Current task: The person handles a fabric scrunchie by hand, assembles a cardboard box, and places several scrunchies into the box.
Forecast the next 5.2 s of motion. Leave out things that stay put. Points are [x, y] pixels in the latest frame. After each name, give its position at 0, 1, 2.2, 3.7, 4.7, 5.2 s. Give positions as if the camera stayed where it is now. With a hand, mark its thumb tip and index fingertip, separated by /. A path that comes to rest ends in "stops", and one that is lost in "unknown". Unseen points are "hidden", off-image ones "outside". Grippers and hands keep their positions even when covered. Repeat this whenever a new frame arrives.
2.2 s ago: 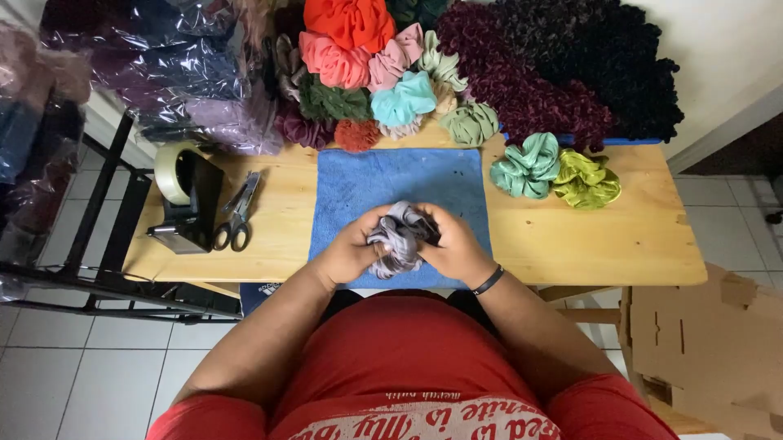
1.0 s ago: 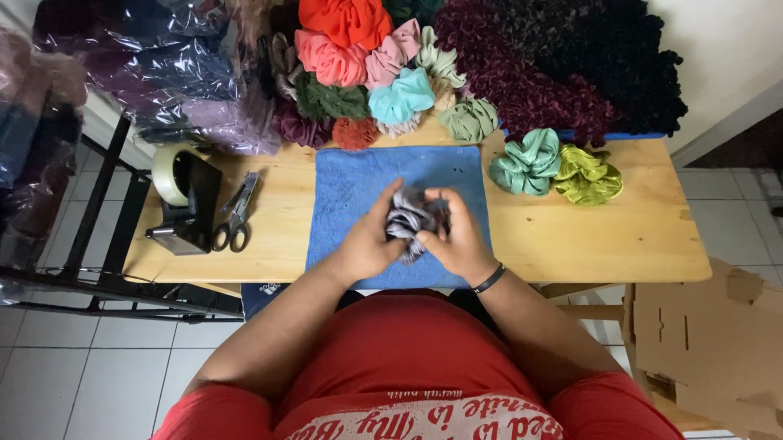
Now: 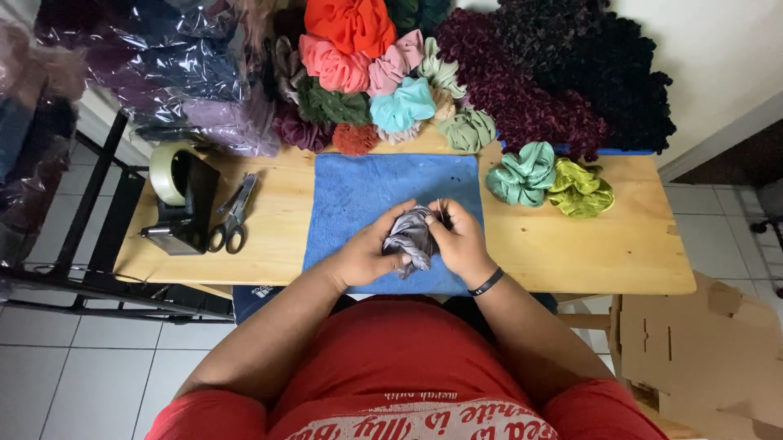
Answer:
small black thread snips: [443, 216] [441, 219] [426, 235] hidden [444, 221] [440, 232]
left hand: [411, 264]/[416, 203] [398, 238]/[405, 194] [394, 219]/[412, 195] [404, 240]/[405, 193] [416, 261]/[404, 260] [412, 248]/[423, 217]
right hand: [428, 217]/[429, 213] [428, 219]/[427, 212] [424, 234]/[411, 222] [430, 232]/[419, 222] [430, 216]/[425, 194] [424, 235]/[421, 226]

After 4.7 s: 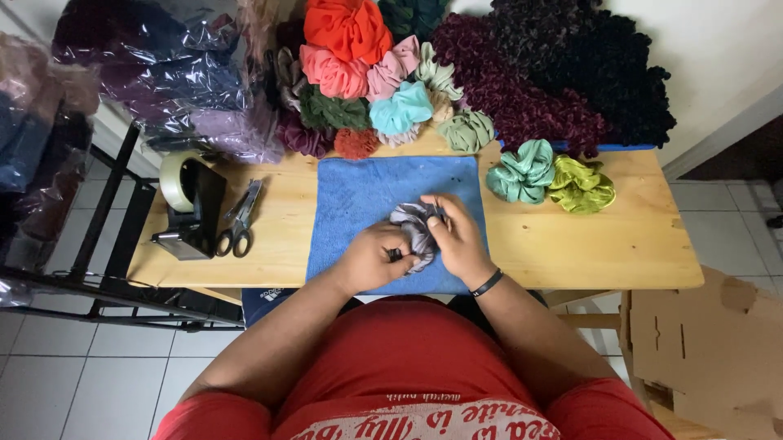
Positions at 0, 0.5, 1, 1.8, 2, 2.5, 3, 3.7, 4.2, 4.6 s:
left hand: [418, 260]/[406, 259] [413, 247]/[423, 216] [417, 250]/[409, 251] [408, 248]/[418, 217] [414, 252]/[418, 233] [407, 249]/[415, 215] [422, 278]/[423, 261] [424, 261]/[411, 258] [420, 262]/[409, 256] [418, 261]/[417, 232]
right hand: [430, 215]/[424, 194] [425, 235]/[422, 225] [429, 219]/[418, 207] [423, 233]/[421, 224] [460, 213]/[436, 205] [421, 232]/[419, 225] [414, 236]/[413, 217] [455, 213]/[438, 210] [424, 226]/[415, 220] [429, 231]/[423, 223]

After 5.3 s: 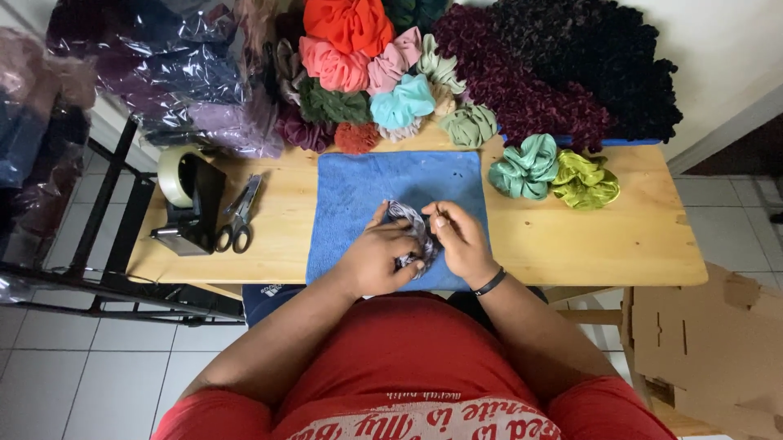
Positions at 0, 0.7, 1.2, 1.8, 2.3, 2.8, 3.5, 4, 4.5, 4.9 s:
small black thread snips: [438, 215] [438, 238] [442, 234] [447, 228] [444, 229] [441, 230] [454, 219] [440, 234] [436, 231] [452, 227]
left hand: [423, 265]/[416, 259] [416, 261]/[421, 212] [420, 259]/[424, 234] [420, 267]/[425, 214] [422, 267]/[427, 242] [415, 260]/[416, 206] [421, 266]/[420, 248] [418, 262]/[426, 218] [420, 274]/[421, 256] [419, 262]/[422, 228]
right hand: [438, 217]/[426, 212] [418, 236]/[420, 238] [429, 218]/[421, 217] [431, 223]/[430, 225] [436, 215]/[427, 220] [431, 229]/[430, 232] [440, 214]/[441, 196] [428, 233]/[424, 231] [420, 229]/[420, 222] [434, 227]/[430, 220]

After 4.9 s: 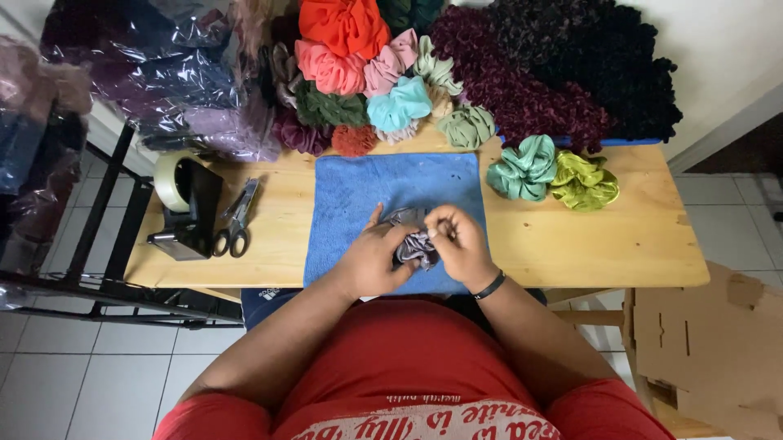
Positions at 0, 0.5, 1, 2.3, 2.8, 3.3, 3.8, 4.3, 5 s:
gray satin scrunchie: [414, 238] [412, 239] [413, 241] [411, 236] [411, 235] [411, 229] [409, 229] [411, 218] [413, 226]
left hand: [417, 265]/[419, 231] [416, 268]/[419, 243] [415, 270]/[428, 237] [413, 259]/[419, 223] [414, 267]/[423, 230] [412, 263]/[424, 228] [411, 266]/[417, 214] [404, 252]/[410, 225] [404, 255]/[410, 238]
right hand: [432, 230]/[428, 222] [439, 217]/[435, 199] [432, 222]/[426, 214] [431, 223]/[425, 214] [436, 216]/[429, 192] [431, 221]/[425, 207] [427, 228]/[421, 226] [443, 211]/[441, 207] [434, 213]/[420, 219]

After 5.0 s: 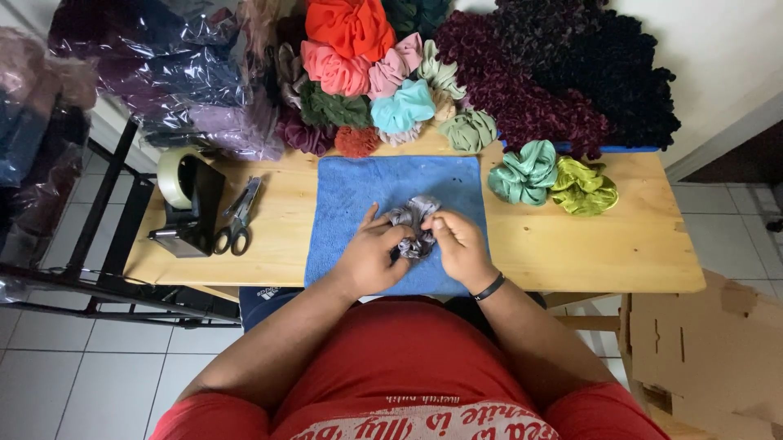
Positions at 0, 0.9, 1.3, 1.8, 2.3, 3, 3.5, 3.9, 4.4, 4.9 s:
small black thread snips: hidden hidden [449, 219] [434, 242] [435, 232] stops
left hand: [405, 256]/[412, 239] [413, 250]/[417, 218] [399, 246]/[402, 235] [407, 246]/[411, 209] [407, 254]/[411, 207] [407, 247]/[408, 207] [413, 267]/[422, 216] [410, 264]/[414, 213] [412, 274]/[413, 209] [414, 268]/[417, 206]
right hand: [436, 215]/[421, 220] [449, 224]/[433, 206] [441, 215]/[430, 205] [416, 241]/[410, 226] [419, 237]/[415, 215] [417, 237]/[413, 219] [416, 238]/[411, 215] [417, 241]/[408, 218] [417, 237]/[416, 215] [416, 233]/[414, 216]

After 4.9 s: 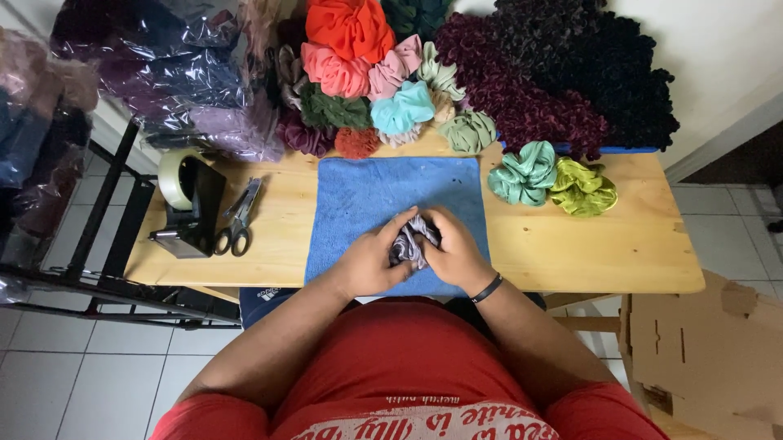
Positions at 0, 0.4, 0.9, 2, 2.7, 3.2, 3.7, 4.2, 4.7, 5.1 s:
gray satin scrunchie: [412, 240] [412, 240] [411, 239] [410, 240] [418, 233] [410, 217] [410, 219] [412, 223] stops
small black thread snips: [436, 235] [435, 234] [435, 234] [434, 233] [453, 224] [459, 209] [449, 221] [441, 233] [432, 244] hidden
left hand: [414, 268]/[416, 207] [414, 267]/[417, 209] [415, 265]/[420, 210] [414, 266]/[416, 211] [409, 263]/[406, 232] [395, 239]/[411, 212] [402, 246]/[396, 190] [409, 248]/[416, 223] [408, 256]/[401, 193] [409, 245]/[413, 213]
right hand: [416, 233]/[414, 216] [414, 234]/[413, 217] [414, 235]/[414, 220] [415, 235]/[413, 218] [441, 215]/[436, 222] [457, 214]/[448, 193] [448, 220]/[434, 206] [433, 226]/[421, 224] [418, 240]/[410, 232] [440, 223]/[428, 223]

